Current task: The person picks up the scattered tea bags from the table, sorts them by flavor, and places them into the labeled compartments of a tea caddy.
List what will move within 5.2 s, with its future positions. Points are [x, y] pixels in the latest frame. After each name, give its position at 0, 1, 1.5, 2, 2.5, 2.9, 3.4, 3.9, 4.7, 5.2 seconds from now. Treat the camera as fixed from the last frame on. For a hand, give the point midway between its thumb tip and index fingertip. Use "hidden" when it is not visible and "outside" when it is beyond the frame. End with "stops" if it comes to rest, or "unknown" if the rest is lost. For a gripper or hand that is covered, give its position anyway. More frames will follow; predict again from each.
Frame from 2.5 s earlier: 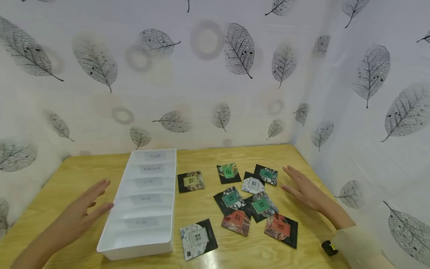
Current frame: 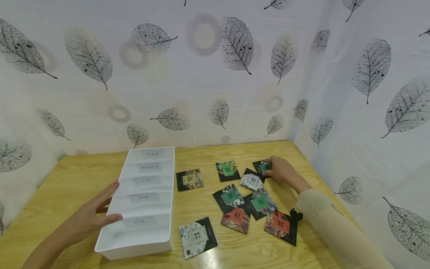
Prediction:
dark green tea bag: [264, 167] [266, 163] [250, 155] [215, 154] [176, 157] [158, 156] [152, 169] [152, 171] hidden hidden
right hand: [266, 168] [271, 155] [258, 149] [223, 149] [185, 151] [165, 152] [155, 165] [155, 169] [157, 176] [171, 162]

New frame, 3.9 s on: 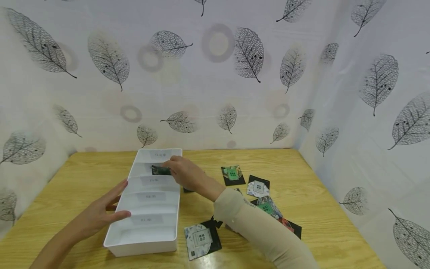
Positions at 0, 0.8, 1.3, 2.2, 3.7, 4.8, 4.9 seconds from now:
light green tea bag: [233, 176] [233, 176] [233, 176] [233, 176] [235, 171] [210, 158] [206, 157]
right hand: [164, 169] [165, 176] [180, 163] [227, 160] [234, 166] [210, 148] [207, 147]

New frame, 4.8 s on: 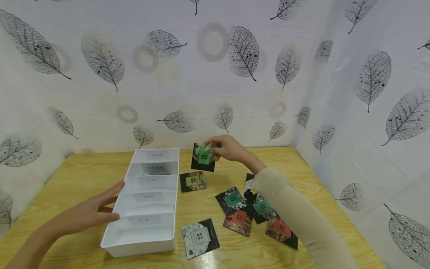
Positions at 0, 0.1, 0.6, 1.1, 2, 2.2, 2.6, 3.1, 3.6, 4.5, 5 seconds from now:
light green tea bag: [204, 157] [200, 156] [179, 142] [161, 155] [156, 161] [156, 161] hidden hidden hidden hidden hidden
right hand: [207, 147] [203, 146] [185, 134] [167, 151] [165, 161] [165, 162] [175, 152] [213, 148] [237, 162] [256, 181] [255, 183]

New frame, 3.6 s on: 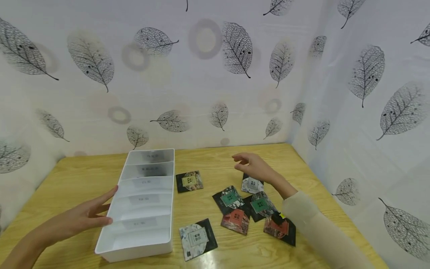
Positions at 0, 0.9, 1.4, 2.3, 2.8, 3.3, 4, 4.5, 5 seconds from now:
white and black tea bag: [253, 185] [253, 183] [251, 182] [253, 179] [253, 180] [258, 181] [252, 166] [227, 173] [187, 174]
right hand: [233, 161] [252, 180] [251, 181] [254, 175] [244, 177] [251, 177] [256, 155] [234, 163] [195, 165]

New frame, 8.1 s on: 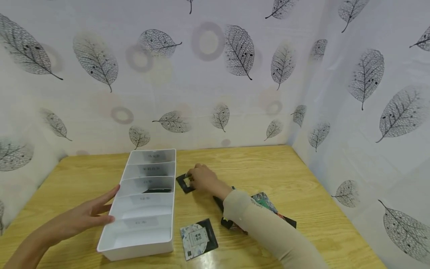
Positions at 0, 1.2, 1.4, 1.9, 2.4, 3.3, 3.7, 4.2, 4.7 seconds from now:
yellow tea bag: [188, 181] [192, 179] [191, 176] [193, 160] [180, 150] [152, 155] [150, 162] [152, 162] [155, 162]
right hand: [188, 180] [197, 182] [197, 174] [199, 153] [188, 143] [158, 151] [160, 162] [162, 162] [176, 153]

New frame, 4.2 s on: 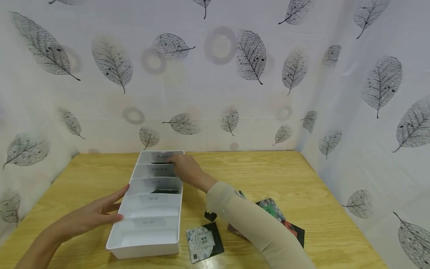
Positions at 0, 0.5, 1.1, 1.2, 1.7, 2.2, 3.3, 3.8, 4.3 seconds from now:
dark green tea bag: [239, 194] [239, 194] [239, 194] [239, 194] [242, 205] [235, 201] [230, 195] [228, 186] [225, 181]
red tea bag: [234, 229] [234, 229] [234, 229] [234, 229] [234, 229] [249, 223] [246, 212] stops
right hand: [171, 163] [185, 155] [233, 163] [239, 170] [239, 202] [230, 199] [228, 195] [228, 183] [225, 173]

